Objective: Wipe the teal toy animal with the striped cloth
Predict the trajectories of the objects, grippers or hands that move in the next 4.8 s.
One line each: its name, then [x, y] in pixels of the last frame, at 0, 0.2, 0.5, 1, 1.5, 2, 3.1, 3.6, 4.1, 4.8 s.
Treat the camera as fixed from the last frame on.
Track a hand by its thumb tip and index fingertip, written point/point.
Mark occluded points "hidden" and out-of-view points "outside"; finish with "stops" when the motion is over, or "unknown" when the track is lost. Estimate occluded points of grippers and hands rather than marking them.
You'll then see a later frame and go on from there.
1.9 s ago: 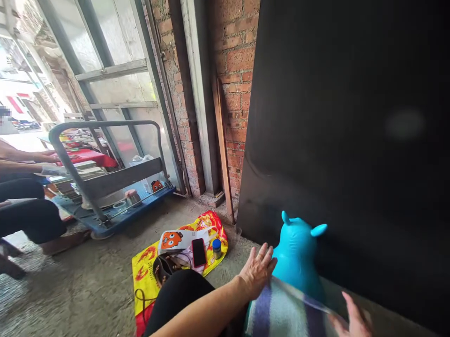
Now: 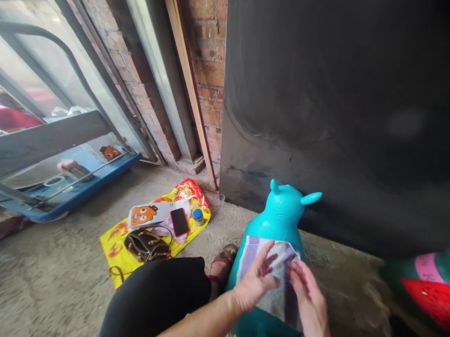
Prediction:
purple and white striped cloth: [271, 276] [270, 276] [270, 276] [270, 276] [270, 276] [275, 275] [268, 267] [268, 267] [268, 267] [276, 251]
left hand: [278, 282]/[274, 241] [267, 249]/[282, 238] [264, 247]/[291, 245] [282, 281]/[296, 247] [306, 320]/[304, 262] [274, 298]/[280, 267] [287, 310]/[314, 302] [280, 285]/[310, 269] unknown

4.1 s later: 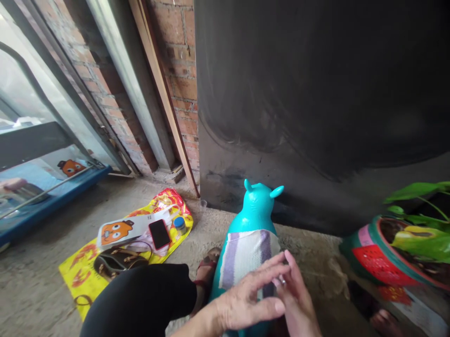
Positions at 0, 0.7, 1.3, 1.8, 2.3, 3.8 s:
purple and white striped cloth: [250, 259] [253, 244] [253, 266] [248, 265] [248, 264] [250, 262]
right hand: [280, 278]/[288, 255] [263, 236]/[267, 228] [263, 265]/[269, 252] [261, 266]/[261, 251] [242, 247]/[243, 240] [257, 269]/[263, 258]

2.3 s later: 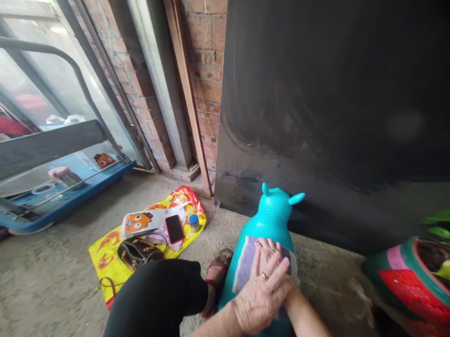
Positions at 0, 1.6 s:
left hand: [282, 304]/[299, 282] [257, 277]/[258, 258]
right hand: [258, 251]/[259, 244] [271, 277]/[276, 265]

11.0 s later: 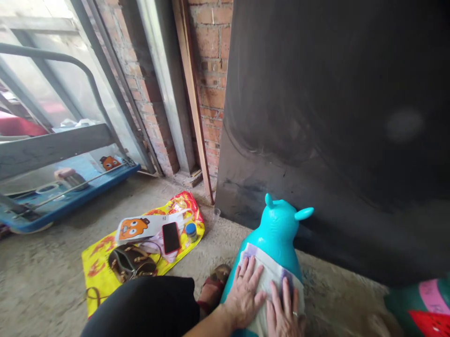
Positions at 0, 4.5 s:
left hand: [265, 294]/[262, 265] [252, 287]/[246, 267]
right hand: [271, 300]/[272, 282] [266, 282]/[280, 272]

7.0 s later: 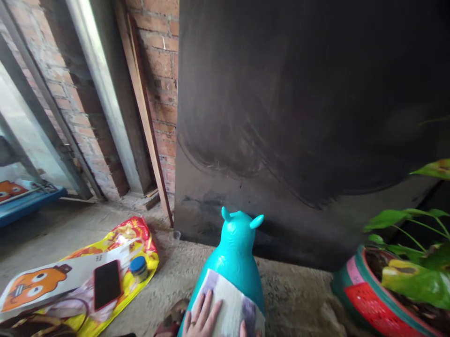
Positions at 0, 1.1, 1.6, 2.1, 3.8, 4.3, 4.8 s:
purple and white striped cloth: hidden [226, 291] [221, 293] [223, 289] [222, 306] outside [222, 334]

